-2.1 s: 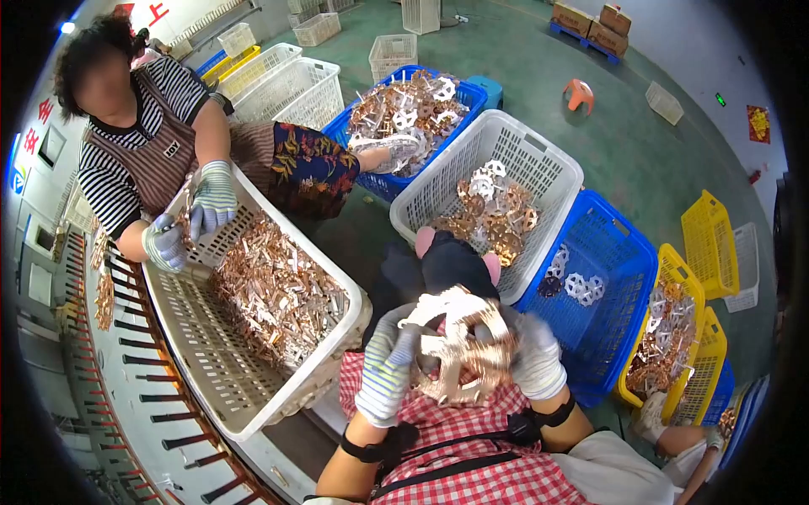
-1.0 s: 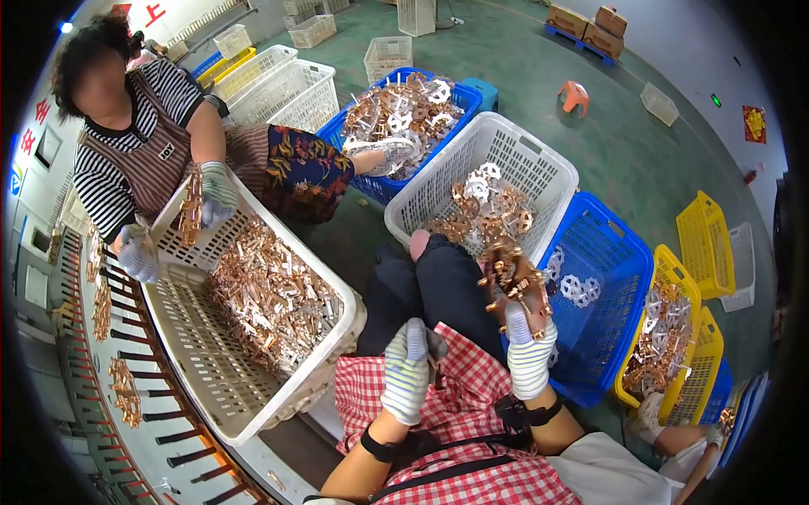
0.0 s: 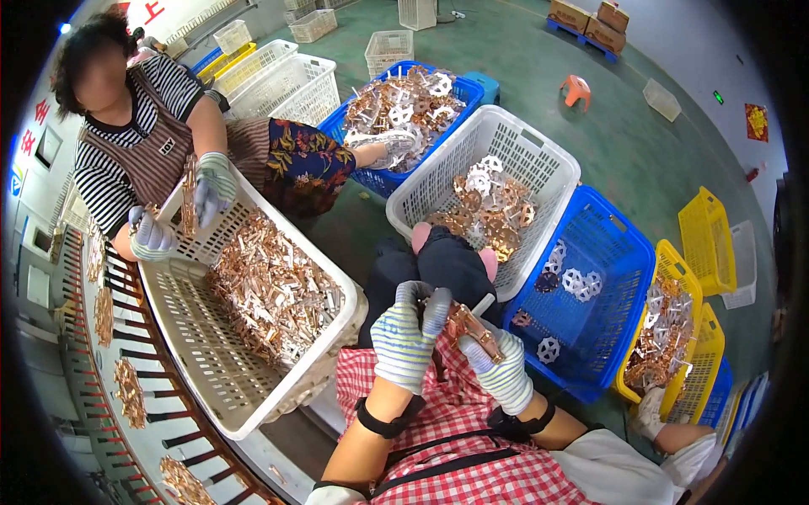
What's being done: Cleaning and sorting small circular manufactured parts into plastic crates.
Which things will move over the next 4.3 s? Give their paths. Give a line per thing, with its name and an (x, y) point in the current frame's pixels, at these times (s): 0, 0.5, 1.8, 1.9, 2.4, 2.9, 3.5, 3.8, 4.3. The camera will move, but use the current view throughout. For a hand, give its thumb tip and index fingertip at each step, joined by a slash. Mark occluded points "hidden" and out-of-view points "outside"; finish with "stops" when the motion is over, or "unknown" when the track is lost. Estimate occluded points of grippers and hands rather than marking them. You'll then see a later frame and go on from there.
copper-plated round spoked frame: (470, 331) (471, 303) hidden hidden hidden hidden hidden hidden hidden
copper-plated round spoked frame: hidden hidden (109, 376) (109, 376) (92, 365) (426, 301) (422, 327) (473, 278) (413, 319)
left hand: (434, 294)/(426, 286) (439, 312)/(437, 314) (126, 386)/(146, 361) (124, 393)/(144, 368) (115, 404)/(121, 377) (389, 330)/(393, 314) (381, 308)/(387, 302) (392, 324)/(392, 322) (378, 285)/(382, 280)
right hand: (461, 341)/(461, 319) (479, 317)/(477, 303) (512, 217)/(515, 194) (514, 217)/(516, 194) (490, 267)/(478, 247) (448, 332)/(447, 319) (426, 358)/(430, 323) (469, 311)/(480, 297) (421, 344)/(422, 306)

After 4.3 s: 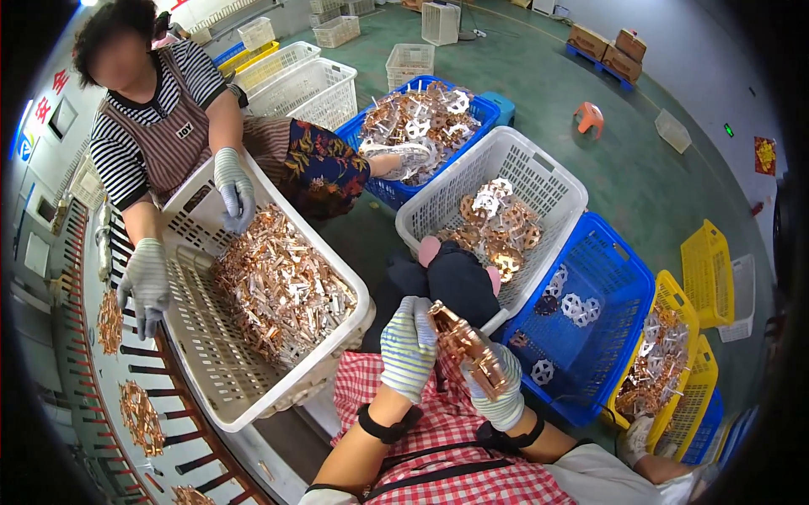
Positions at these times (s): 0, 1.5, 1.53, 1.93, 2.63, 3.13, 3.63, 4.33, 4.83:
copper-plated round spoked frame: (466, 348) (497, 306) (505, 301) (473, 337) (486, 324) (469, 308) (490, 333) (492, 326) (497, 331)
left hand: (425, 309)/(426, 303) (434, 307)/(437, 320) (439, 313)/(436, 322) (440, 302)/(438, 301) (268, 321)/(259, 300) (418, 313)/(422, 299) (439, 306)/(433, 306) (449, 290)/(444, 292) (463, 296)/(457, 293)
right hand: (460, 367)/(466, 332) (495, 328)/(494, 311) (508, 319)/(506, 305) (471, 347)/(469, 322) (503, 334)/(494, 327) (492, 347)/(494, 297) (481, 353)/(486, 327) (483, 342)/(485, 333) (483, 341)/(488, 323)

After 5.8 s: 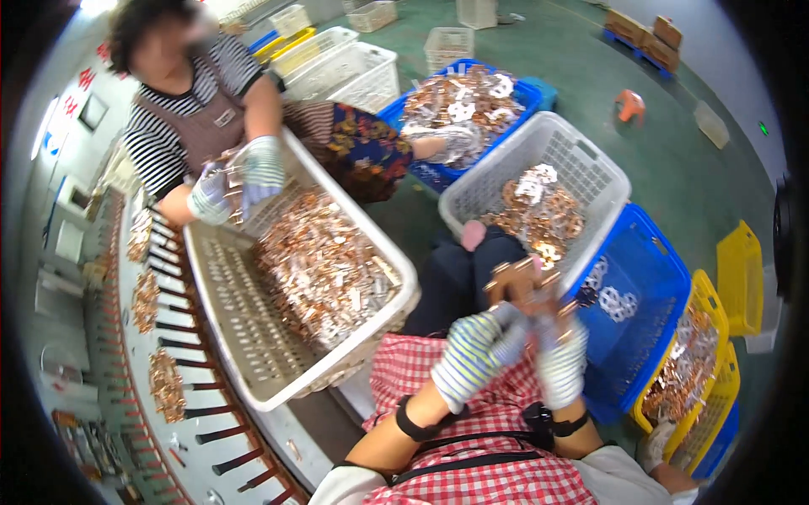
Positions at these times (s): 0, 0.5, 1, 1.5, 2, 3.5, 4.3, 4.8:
copper-plated round spoked frame: (528, 300) (551, 208) hidden hidden hidden hidden hidden hidden
copper-plated round spoked frame: (145, 302) (145, 302) (159, 352) (433, 242) (499, 248) (487, 265) (487, 265) (477, 258)
left hand: (527, 331)/(523, 326) (224, 268)/(244, 249) (155, 366)/(160, 348) (412, 307)/(419, 287) (467, 280)/(456, 277) (454, 249)/(459, 233) (466, 243)/(460, 250) (465, 241)/(463, 243)
right hand: (542, 315)/(540, 301) (588, 221)/(576, 208) (578, 227)/(562, 213) (478, 314)/(462, 280) (511, 285)/(517, 269) (492, 297)/(500, 268) (481, 295)/(488, 272) (486, 290)/(489, 262)

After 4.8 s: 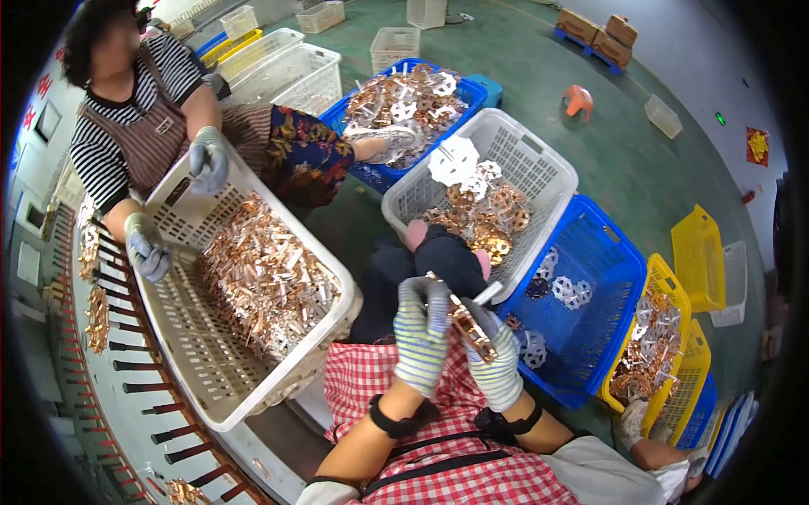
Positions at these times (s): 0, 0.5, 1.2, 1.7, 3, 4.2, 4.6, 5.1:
copper-plated round spoked frame: (465, 321) (493, 320) (469, 317) (544, 272) (469, 299) (481, 296) (478, 304) (459, 300)
left hand: (443, 288)/(440, 289) (464, 294)/(454, 298) (471, 313)/(468, 310) (380, 334)/(377, 321) (414, 278)/(413, 272) (433, 290)/(444, 299) (452, 290)/(442, 293) (466, 304)/(455, 291)
right hand: (466, 333)/(468, 303) (479, 335)/(485, 310) (471, 335)/(472, 306) (540, 288)/(552, 263) (478, 322)/(477, 307) (487, 313)/(493, 291) (479, 323)/(478, 304) (468, 329)/(463, 303)

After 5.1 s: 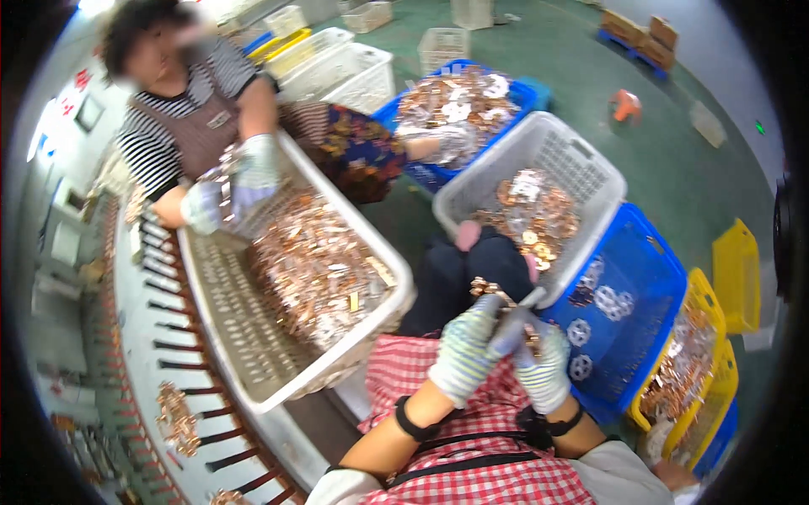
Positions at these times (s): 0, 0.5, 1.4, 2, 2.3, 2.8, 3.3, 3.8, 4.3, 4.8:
copper-plated round spoked frame: (507, 316) (574, 255) hidden hidden hidden hidden hidden hidden hidden hidden
copper-plated round spoked frame: hidden (108, 246) (135, 283) (122, 249) (514, 311) (528, 331) (528, 332) (534, 323) (537, 323) (546, 314)
left hand: (515, 320)/(505, 307) (475, 364)/(463, 356) (131, 303)/(152, 285) (130, 301)/(133, 273) (468, 354)/(474, 327) (477, 303)/(468, 304) (480, 292)/(490, 306) (482, 302)/(477, 314) (469, 293)/(484, 299) (486, 296)/(488, 283)
right hand: (513, 344)/(510, 318) (603, 266)/(591, 253) (588, 266)/(569, 247) (548, 311)/(526, 288) (545, 355)/(523, 315) (512, 358)/(530, 331) (513, 355)/(529, 330) (528, 342)/(538, 328) (527, 342)/(542, 321) (538, 331)/(549, 314)

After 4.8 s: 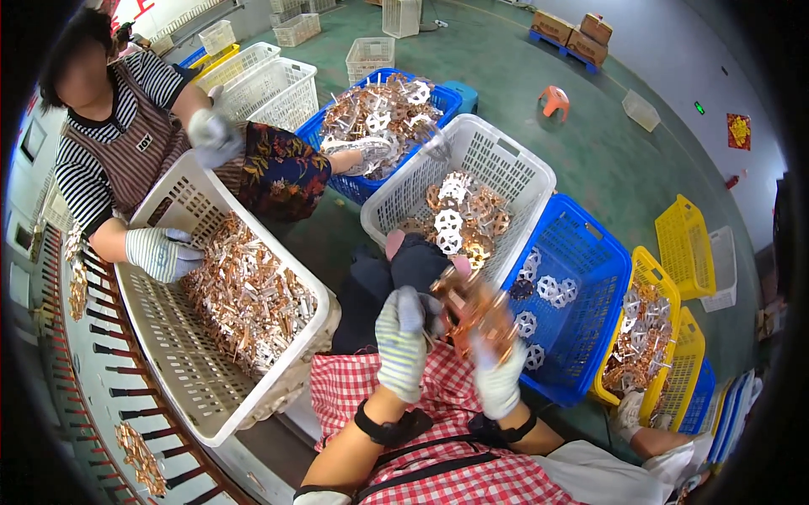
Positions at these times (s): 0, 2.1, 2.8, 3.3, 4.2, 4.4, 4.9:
copper-plated round spoked frame: (473, 317) (449, 347) (453, 315) (461, 308) (456, 309) (453, 316) (461, 299)
left hand: (414, 305)/(414, 291) (343, 348)/(334, 308) (417, 318)/(401, 294) (399, 314)/(395, 313) (409, 281)/(409, 281) (415, 278)/(410, 280) (420, 289)/(414, 283)
right hand: (476, 332)/(485, 314) (472, 347)/(461, 337) (469, 328)/(469, 324) (471, 331)/(475, 315) (452, 329)/(456, 316) (441, 335)/(448, 313) (461, 318)/(462, 313)

